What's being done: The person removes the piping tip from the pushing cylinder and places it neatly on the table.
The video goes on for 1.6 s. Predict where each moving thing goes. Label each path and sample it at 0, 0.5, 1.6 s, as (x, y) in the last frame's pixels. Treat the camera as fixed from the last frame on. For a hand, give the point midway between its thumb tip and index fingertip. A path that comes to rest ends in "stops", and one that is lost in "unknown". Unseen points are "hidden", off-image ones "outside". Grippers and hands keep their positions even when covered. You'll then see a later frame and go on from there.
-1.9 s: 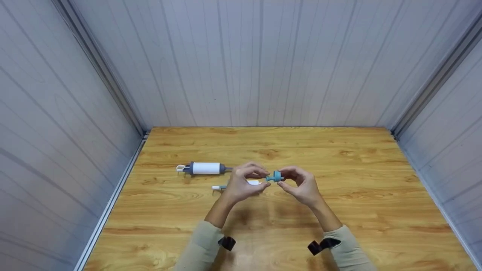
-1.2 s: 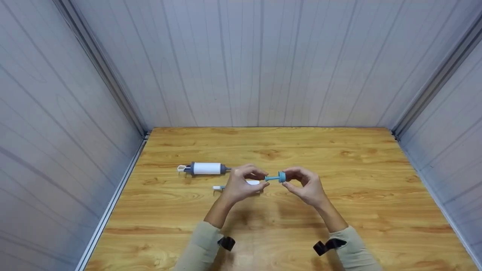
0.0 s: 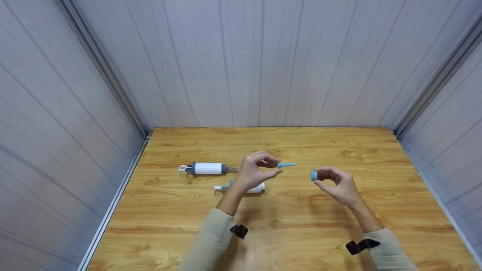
teal piping nozzle: (285, 165) (294, 163) (303, 172)
teal screw ring: (314, 175) (326, 175) (334, 176)
left hand: (278, 165) (286, 163) (297, 172)
right hand: (313, 176) (325, 174) (333, 176)

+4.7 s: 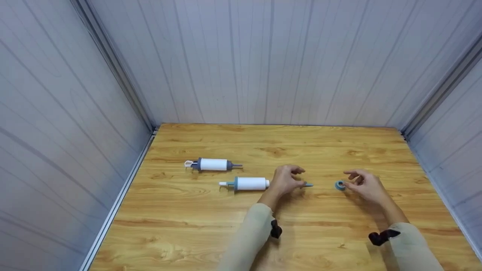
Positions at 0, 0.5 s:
left hand: (303, 175) (298, 167)

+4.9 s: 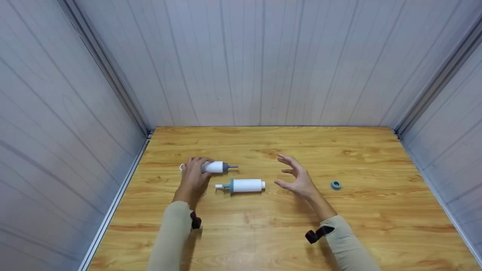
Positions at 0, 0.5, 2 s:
white piping cylinder with gray end: (210, 167) (212, 165) (230, 159)
gray piping tip with collar: (228, 166) (230, 165) (250, 159)
left hand: (209, 166) (211, 164) (230, 159)

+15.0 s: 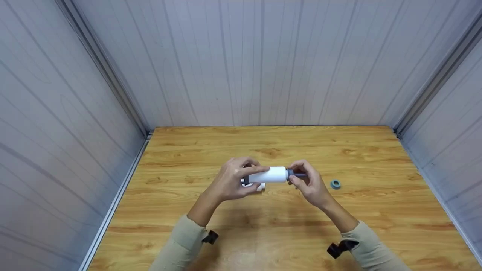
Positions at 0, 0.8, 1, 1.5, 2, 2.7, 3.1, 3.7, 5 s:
white piping cylinder with gray end: (266, 175) (266, 175) (266, 175) (262, 176) (256, 178) (250, 190) (249, 195) (248, 202) (247, 206)
left hand: (262, 176) (262, 176) (262, 177) (258, 176) (251, 179) (246, 189) (245, 195) (245, 202) (244, 206)

